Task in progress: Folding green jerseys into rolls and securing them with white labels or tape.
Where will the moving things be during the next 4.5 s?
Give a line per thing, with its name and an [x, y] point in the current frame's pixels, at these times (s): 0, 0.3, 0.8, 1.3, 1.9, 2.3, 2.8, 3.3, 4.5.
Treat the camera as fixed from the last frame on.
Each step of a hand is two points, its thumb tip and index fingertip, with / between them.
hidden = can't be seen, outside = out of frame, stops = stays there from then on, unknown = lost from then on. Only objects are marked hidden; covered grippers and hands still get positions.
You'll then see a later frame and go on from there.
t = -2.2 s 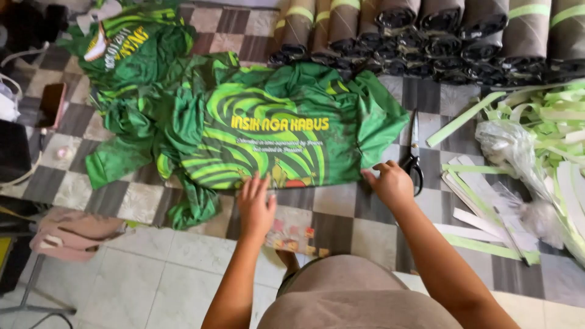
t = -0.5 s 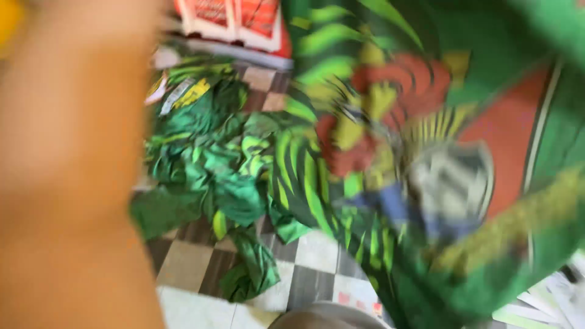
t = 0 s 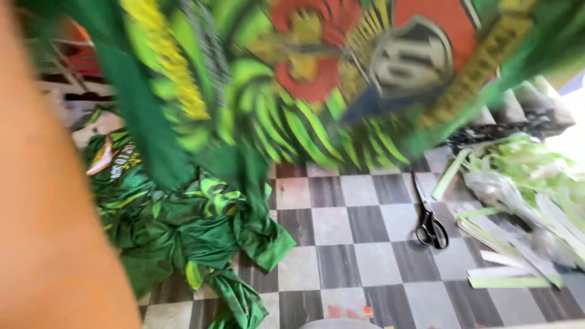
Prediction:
green hooded long-sleeve jersey: hidden hidden [296, 214] [307, 235] [305, 217] [293, 205] [289, 202] [290, 201] [277, 200]

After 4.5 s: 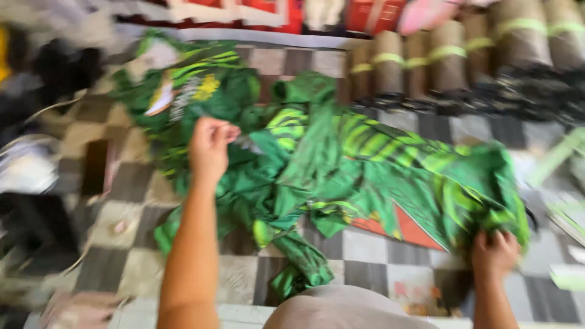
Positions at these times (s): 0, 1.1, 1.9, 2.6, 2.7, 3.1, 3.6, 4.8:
green hooded long-sleeve jersey: [356, 178] [371, 194] [369, 189] [372, 189] [368, 189] [367, 190] [371, 199] [366, 196]
black-handled scissors: [531, 218] [531, 218] [531, 218] [518, 207] [517, 209] [443, 263] [334, 255] [465, 240]
left hand: [223, 126]/[223, 127] [275, 175]/[276, 176] [271, 184]/[270, 183] [285, 199]/[284, 189] [286, 204]/[282, 189] [276, 200]/[271, 205] [281, 203]/[275, 204] [265, 239]/[269, 217]
right hand: [484, 230]/[493, 238] [342, 157]/[338, 157] [481, 236]/[487, 227] [502, 226]/[517, 230] [509, 230]/[516, 233] [460, 284]/[432, 265] [373, 258]/[342, 276] [461, 256]/[458, 255]

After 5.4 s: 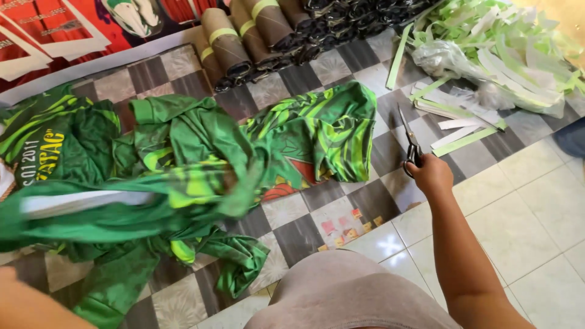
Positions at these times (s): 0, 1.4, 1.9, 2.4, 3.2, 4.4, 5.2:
green hooded long-sleeve jersey: [242, 164] [259, 181] [264, 174] [232, 157] [252, 154] [225, 85] [256, 175]
black-handled scissors: [412, 148] [413, 121] stops
left hand: [11, 209]/[12, 216] [173, 284]/[167, 278] [174, 283]/[180, 282] [80, 158]/[56, 145] [141, 192]/[134, 195] outside [132, 280]/[133, 265]
right hand: [406, 162]/[419, 173] [449, 175]/[438, 168] [469, 181]/[446, 167] unknown

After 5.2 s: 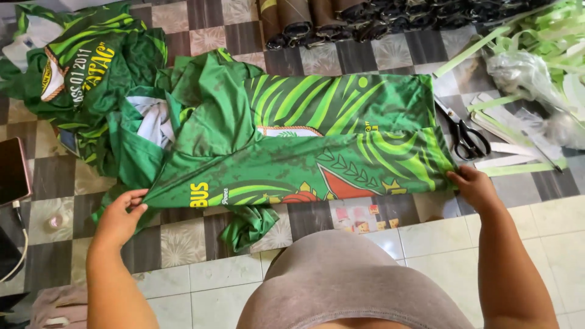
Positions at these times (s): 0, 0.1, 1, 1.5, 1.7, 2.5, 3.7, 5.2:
green hooded long-sleeve jersey: [283, 142] [285, 148] [280, 160] [276, 157] [271, 158] [263, 149] [282, 156] [288, 145]
left hand: [144, 206]/[147, 193] [147, 213]/[150, 199] [214, 187]/[217, 169] [209, 184]/[194, 158] [208, 185]/[193, 158] [209, 179]/[194, 153] [189, 207]/[193, 203] [201, 52]/[194, 62]
right hand: [448, 175]/[456, 183] [451, 184]/[451, 185] [413, 185]/[431, 167] [355, 147]/[358, 133] [253, 105]/[249, 98] [338, 53]/[343, 34] [448, 184]/[453, 183] [399, 90]/[398, 85]

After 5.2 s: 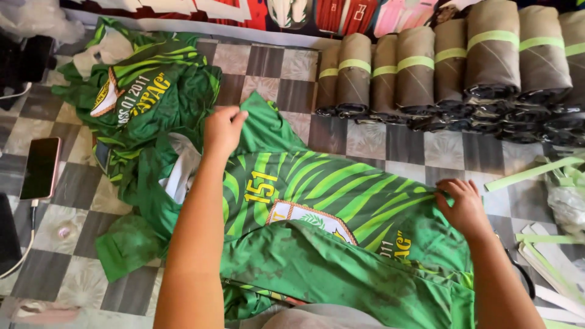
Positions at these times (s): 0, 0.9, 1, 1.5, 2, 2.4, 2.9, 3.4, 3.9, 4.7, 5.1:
green hooded long-sleeve jersey: [306, 224] [306, 227] [306, 227] [307, 233] [304, 263] [299, 276] [275, 258] [272, 251] [279, 250] [302, 264] [316, 273]
left hand: [246, 113]/[237, 121] [229, 113]/[231, 118] [228, 115]/[229, 120] [201, 146]/[205, 139] [179, 241]/[186, 233] [207, 235]/[205, 228] [200, 241]/[203, 238] [202, 232]/[206, 229] [230, 210]/[230, 210] [275, 239]/[274, 212] [303, 251]/[303, 222]
right hand: [439, 195]/[439, 189] [454, 207]/[465, 204] [458, 209]/[468, 207] [532, 266]/[532, 260] outside/[483, 325] [343, 262]/[335, 257] [265, 170]/[266, 172] [433, 233]/[432, 223] [453, 297]/[453, 287] [497, 309]/[510, 298] [450, 299]/[465, 281]

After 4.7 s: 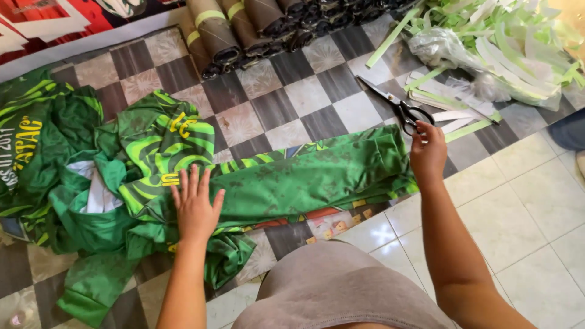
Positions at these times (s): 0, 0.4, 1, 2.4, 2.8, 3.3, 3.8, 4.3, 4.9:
green hooded long-sleeve jersey: [251, 192] [268, 193] [268, 193] [206, 208] [210, 205] [223, 200] [208, 204] [200, 199] [172, 204]
left hand: [224, 192]/[209, 171] [256, 191]/[242, 167] [249, 196]/[233, 174] [123, 234]/[122, 234] [122, 239]/[123, 237] [121, 219]/[120, 215] [71, 189]/[62, 179] outside outside
right hand: [412, 139]/[414, 125] [382, 156]/[386, 137] [382, 162]/[383, 140] [157, 192]/[145, 185] [152, 194]/[159, 189] [162, 179]/[165, 185] [145, 199]/[146, 194] [116, 234]/[111, 212] [129, 230]/[120, 209]

